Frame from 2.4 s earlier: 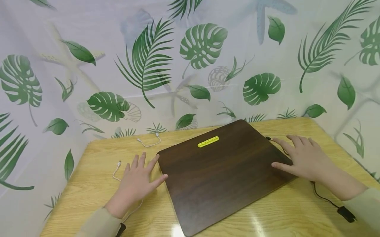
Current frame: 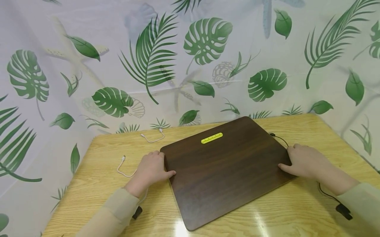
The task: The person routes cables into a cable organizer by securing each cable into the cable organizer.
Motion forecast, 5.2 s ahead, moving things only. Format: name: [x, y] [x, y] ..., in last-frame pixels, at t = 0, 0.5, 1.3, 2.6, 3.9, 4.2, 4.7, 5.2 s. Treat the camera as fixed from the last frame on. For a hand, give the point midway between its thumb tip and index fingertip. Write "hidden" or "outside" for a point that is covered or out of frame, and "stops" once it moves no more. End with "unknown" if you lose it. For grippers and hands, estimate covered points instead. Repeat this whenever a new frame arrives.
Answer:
dark wooden board with yellow cable organizer: [224, 167] [224, 166] [222, 166] [220, 166] [214, 168] stops
left hand: [176, 162] [176, 161] [174, 156] [174, 151] [169, 151] [169, 150] [169, 153] [168, 162]
right hand: [284, 158] [284, 157] [284, 159] [286, 169] [279, 174] [279, 175] [278, 174] [264, 165]

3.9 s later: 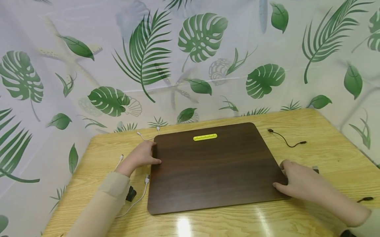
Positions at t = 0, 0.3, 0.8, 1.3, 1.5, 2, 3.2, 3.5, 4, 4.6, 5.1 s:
left hand: [167, 149] [167, 149] [167, 151] [166, 160] [166, 163] [165, 168] [154, 170] [150, 175] [142, 184] [138, 179] [134, 173]
right hand: [276, 172] [276, 172] [276, 171] [262, 162] [257, 161] [242, 152] [193, 151] [183, 159] [173, 166] [166, 168] [159, 167]

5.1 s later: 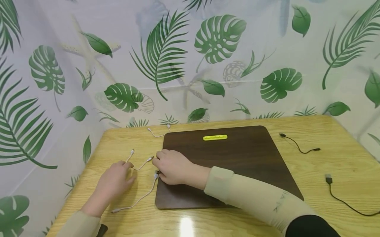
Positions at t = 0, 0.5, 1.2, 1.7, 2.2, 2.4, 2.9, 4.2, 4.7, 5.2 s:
short white cable: [137, 169] [137, 169] [138, 176] [137, 173] [136, 184] [136, 185] [135, 182] [150, 164] [158, 161] [168, 160]
left hand: [145, 169] [144, 169] [145, 168] [146, 170] [145, 171] [144, 173] [145, 176] [156, 165] [162, 163] [169, 163]
right hand: [169, 165] [166, 163] [158, 165] [157, 167] [157, 167] [158, 168] [156, 167] [173, 156] [180, 153] [189, 151]

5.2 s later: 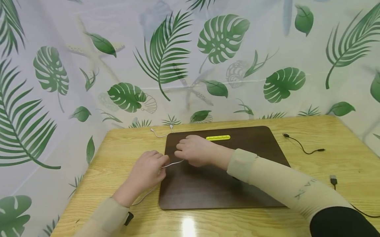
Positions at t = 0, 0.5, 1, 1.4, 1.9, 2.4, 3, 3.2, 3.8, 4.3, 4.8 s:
short white cable: [173, 163] [180, 161] [187, 156] [190, 155] [193, 154] [197, 154] [200, 153] [201, 152] [205, 148] stops
left hand: [172, 163] [179, 161] [184, 155] [187, 154] [190, 152] [192, 153] [195, 152] [196, 152] [200, 153] stops
right hand: [191, 151] [199, 149] [205, 146] [208, 144] [210, 142] [212, 141] [214, 140] [215, 139] [216, 136] stops

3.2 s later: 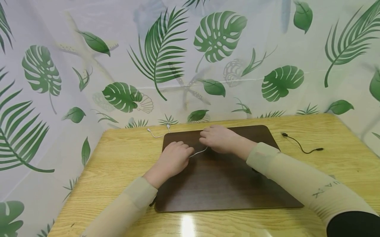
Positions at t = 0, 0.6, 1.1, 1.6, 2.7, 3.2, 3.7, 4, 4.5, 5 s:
left hand: [194, 152] [197, 153] [198, 154] [198, 155] [202, 157] stops

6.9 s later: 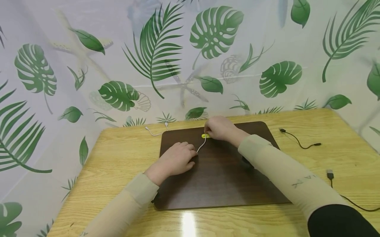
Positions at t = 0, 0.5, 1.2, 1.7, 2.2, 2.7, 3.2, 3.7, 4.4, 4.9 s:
short white cable: [201, 146] [202, 146] [202, 146] [202, 146] [202, 146] [201, 146] [199, 146] [194, 152] stops
left hand: [200, 156] [202, 156] [202, 157] [202, 157] [201, 156] [200, 157] [196, 156] [191, 151] [172, 142] [165, 140]
right hand: [211, 131] [212, 132] [210, 134] [211, 134] [211, 134] [210, 134] [213, 135] [209, 134] [194, 132] [187, 131]

